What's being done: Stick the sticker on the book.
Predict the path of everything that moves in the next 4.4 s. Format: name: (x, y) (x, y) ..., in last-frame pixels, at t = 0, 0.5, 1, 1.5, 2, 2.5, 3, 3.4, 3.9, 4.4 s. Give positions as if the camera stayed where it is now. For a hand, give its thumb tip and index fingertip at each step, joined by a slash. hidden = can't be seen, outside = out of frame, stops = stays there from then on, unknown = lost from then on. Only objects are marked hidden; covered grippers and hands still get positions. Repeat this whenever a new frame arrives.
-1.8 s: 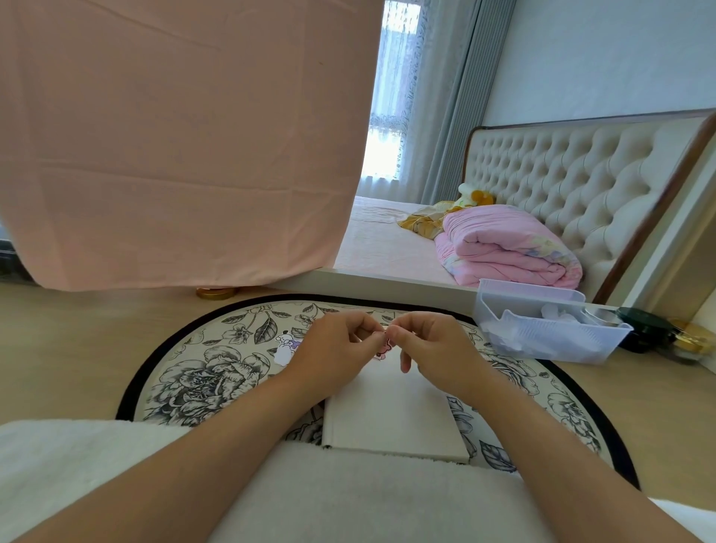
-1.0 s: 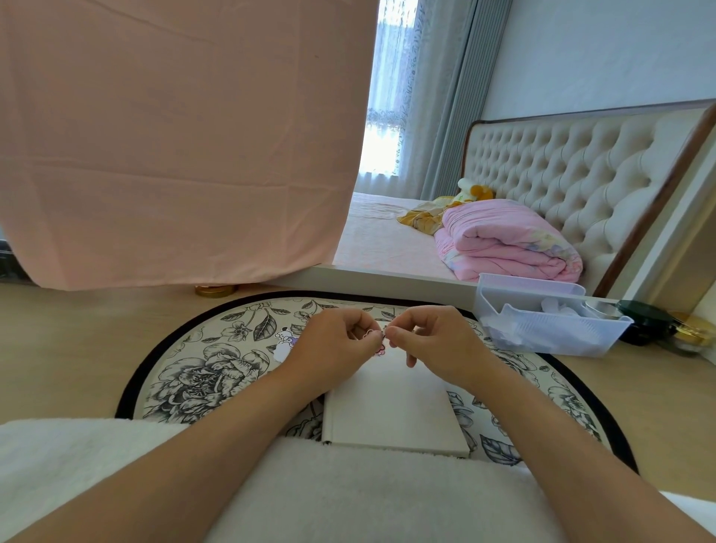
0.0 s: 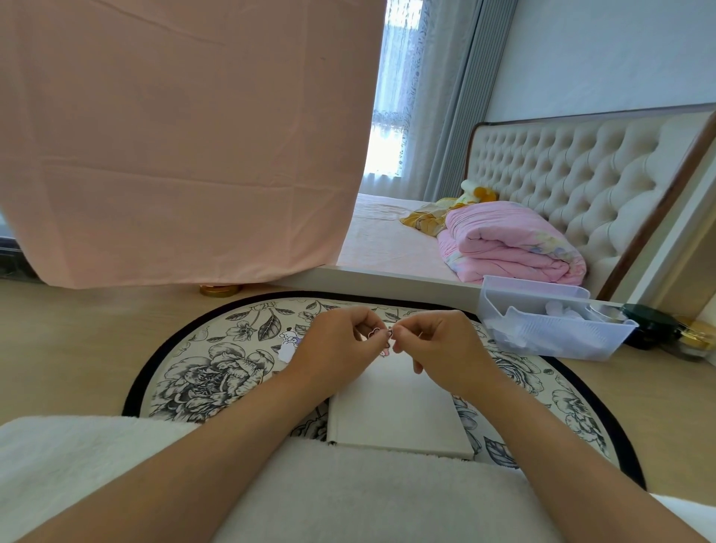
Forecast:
pink cartoon sticker: (386, 335) (391, 333) (389, 330) (391, 323) (441, 301) (460, 315) (412, 320) (393, 323) (396, 314) (393, 310)
translucent sticker backing: hidden hidden hidden (397, 324) (480, 291) (517, 314) hidden hidden hidden hidden
left hand: (387, 332)/(387, 337) (392, 323)/(393, 336) (386, 322)/(387, 332) (388, 319)/(390, 327) (433, 296)/(428, 309) (452, 312)/(454, 321) (401, 315)/(410, 324) (384, 312)/(393, 323) (387, 311)/(388, 315) (386, 308)/(387, 316)
right hand: (397, 330)/(390, 343) (395, 325)/(389, 333) (398, 323)/(390, 335) (401, 316)/(397, 323) (496, 281)/(490, 292) (528, 298)/(523, 296) (418, 330)/(424, 312) (398, 325)/(404, 323) (406, 307)/(404, 321) (404, 307)/(403, 298)

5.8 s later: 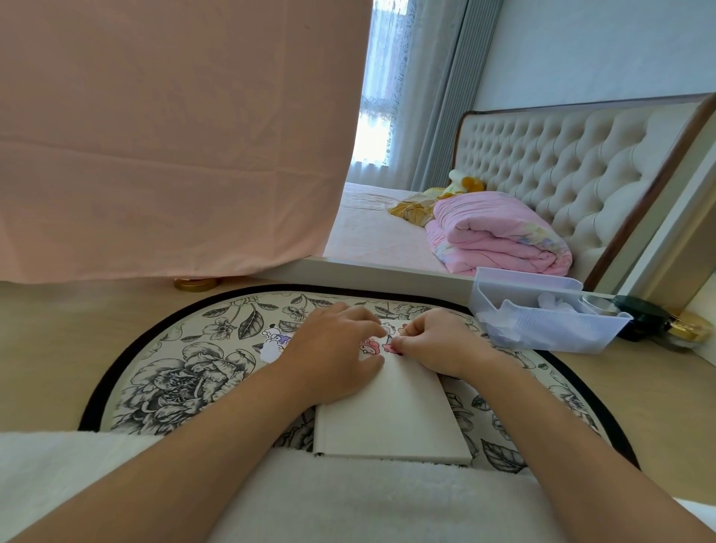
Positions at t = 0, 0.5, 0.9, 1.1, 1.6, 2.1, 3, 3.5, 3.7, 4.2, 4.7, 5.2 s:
orange and yellow cartoon sticker: hidden hidden hidden hidden hidden hidden hidden hidden hidden (269, 337) (278, 335) (307, 321)
left hand: (386, 350)/(392, 328) (387, 350)/(397, 346) (380, 349)/(393, 339) (380, 349)/(391, 335) (384, 354)/(391, 332) (386, 362)/(404, 343) (383, 356)/(378, 361) (285, 334)/(296, 316) (251, 335)/(264, 317) (252, 345)/(264, 329) (273, 334)/(278, 332) (301, 334)/(303, 331)
right hand: (387, 342)/(401, 356) (397, 344)/(390, 332) (398, 354)/(379, 323) (404, 364)/(389, 331) (404, 371)/(395, 335) (413, 379)/(390, 350) (408, 381)/(399, 361) (354, 343)/(336, 328) (300, 337)/(286, 324) (276, 338)/(279, 350) (279, 330)/(280, 344) (314, 315)/(308, 316)

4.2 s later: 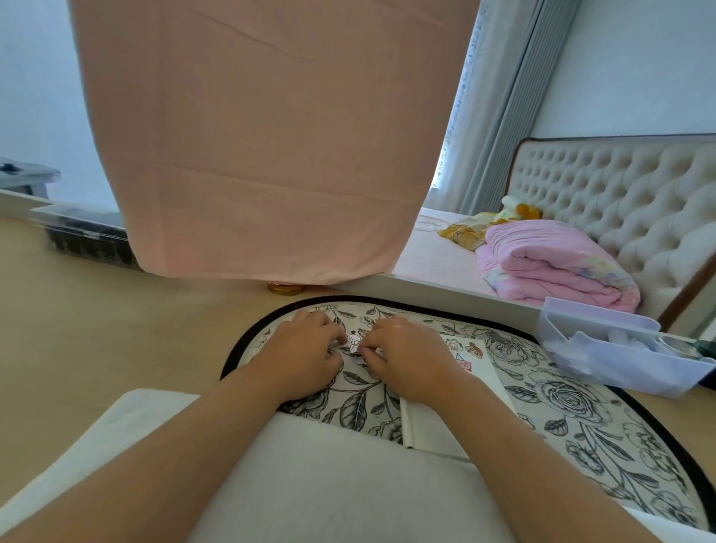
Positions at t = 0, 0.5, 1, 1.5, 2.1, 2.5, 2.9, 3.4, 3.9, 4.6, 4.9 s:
orange and yellow cartoon sticker: (354, 341) (367, 340) (396, 330) (457, 332) (465, 341) (462, 345) stops
left hand: (341, 346)/(348, 334) (363, 339)/(369, 338) (391, 341)/(394, 338) (451, 321)/(454, 326) (461, 335)/(466, 337) (456, 325)/(468, 346) (463, 338)/(468, 349) (456, 337)/(464, 342) (463, 337)/(466, 344) (456, 342)/(461, 349) (456, 342)/(461, 349)
right hand: (364, 342)/(362, 354) (369, 336)/(370, 348) (404, 325)/(398, 326) (481, 313)/(469, 323) (475, 331)/(474, 338) (468, 336)/(467, 340) (472, 341)/(469, 347) (466, 337)/(469, 344) (469, 337)/(467, 347) stops

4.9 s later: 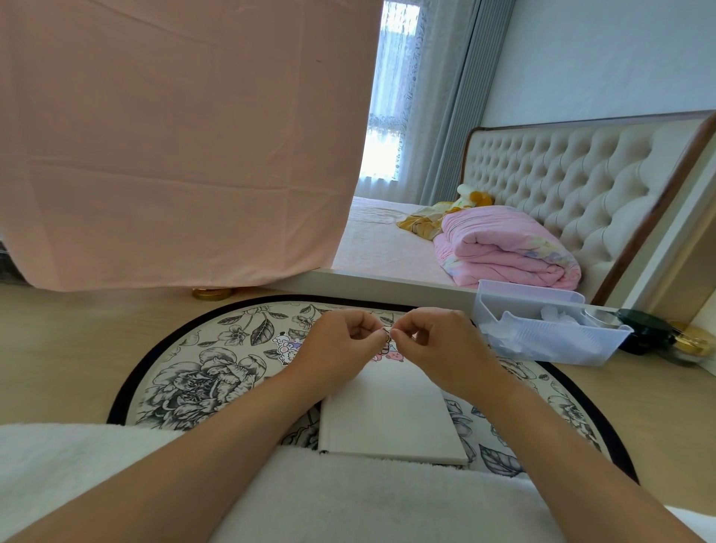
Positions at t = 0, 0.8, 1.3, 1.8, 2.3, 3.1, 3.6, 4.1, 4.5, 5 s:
orange and yellow cartoon sticker: (388, 339) (390, 329) (389, 331) (386, 327) (387, 325) (444, 296) (437, 317) (391, 324) (396, 313) (403, 321)
translucent sticker backing: hidden hidden hidden hidden hidden (464, 293) (513, 316) hidden hidden hidden
left hand: (381, 334)/(386, 341) (387, 322)/(388, 325) (385, 325)/(387, 334) (381, 322)/(384, 331) (385, 319)/(387, 329) (445, 293)/(448, 302) (428, 317)/(433, 329) (379, 320)/(388, 333) (382, 289)/(399, 317) (395, 313)/(397, 323)
right hand: (392, 332)/(393, 342) (395, 320)/(390, 332) (390, 325)/(384, 335) (392, 322)/(386, 332) (394, 319)/(386, 323) (480, 284)/(477, 293) (520, 298)/(515, 293) (392, 331)/(400, 321) (400, 311)/(407, 318) (408, 314)/(404, 316)

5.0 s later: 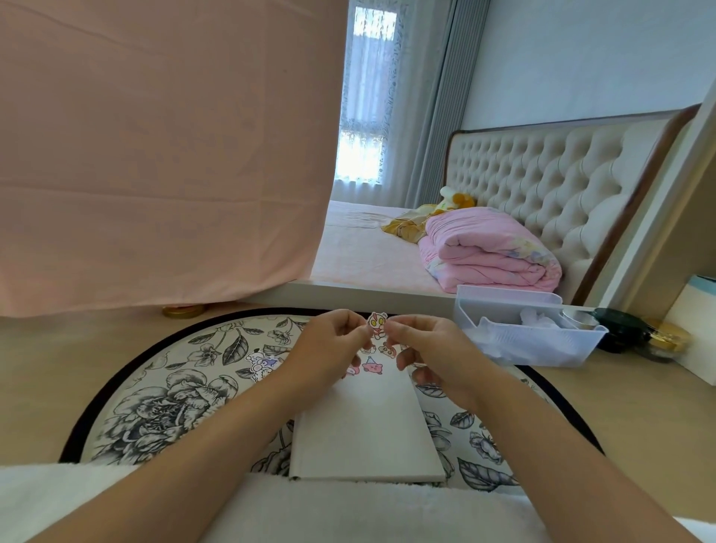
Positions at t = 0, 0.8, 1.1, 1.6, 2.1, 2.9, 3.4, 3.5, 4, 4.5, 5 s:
orange and yellow cartoon sticker: (379, 333) (397, 355) (395, 365) stops
left hand: (370, 325)/(372, 335) (382, 360)/(381, 329) (388, 378)/(381, 347) (389, 376)/(389, 345) (382, 377)/(394, 373) (384, 379)/(395, 365) (387, 388)/(399, 378) (388, 392)/(395, 392) (395, 389)/(414, 373) (391, 394)/(405, 377) (352, 365)/(361, 348)
right hand: (384, 326)/(380, 328) (399, 349)/(404, 360) (393, 357)/(406, 372) (391, 363)/(408, 378) (401, 364)/(408, 342) (406, 384)/(395, 355) (407, 385)/(398, 366) (406, 384)/(397, 362) (412, 385)/(399, 361) (415, 382)/(395, 360) (394, 367)/(384, 339)

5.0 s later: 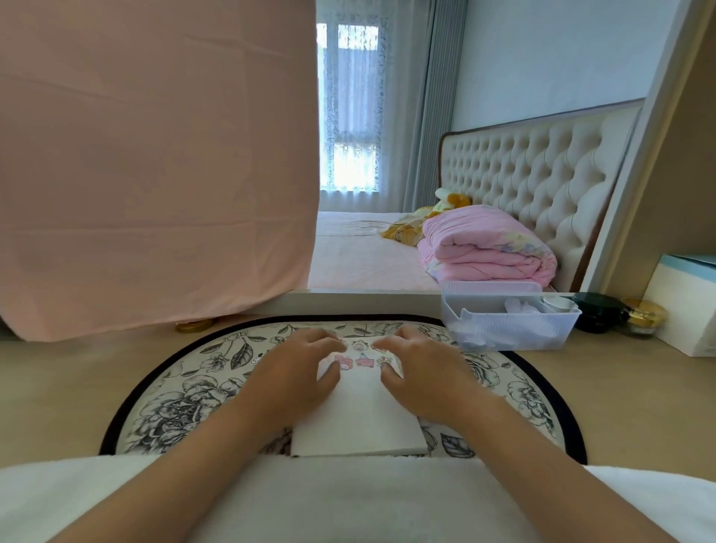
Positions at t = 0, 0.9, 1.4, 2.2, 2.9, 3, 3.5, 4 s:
white outlined cartoon sticker: (268, 372) (268, 372) (265, 363) (263, 359) (289, 344) (300, 339) (329, 345) (325, 350)
left hand: (341, 359)/(349, 344) (256, 368)/(268, 350) (255, 354)/(257, 351) (257, 358)/(256, 360) (279, 338)/(282, 336) (295, 334)/(297, 336) (326, 343)/(328, 353) (321, 346)/(323, 355)
right hand: (379, 358)/(370, 335) (258, 377)/(266, 361) (263, 359)/(264, 360) (258, 356)/(257, 350) (292, 337)/(286, 344) (306, 331)/(300, 339) (330, 340)/(332, 344) (326, 343)/(323, 347)

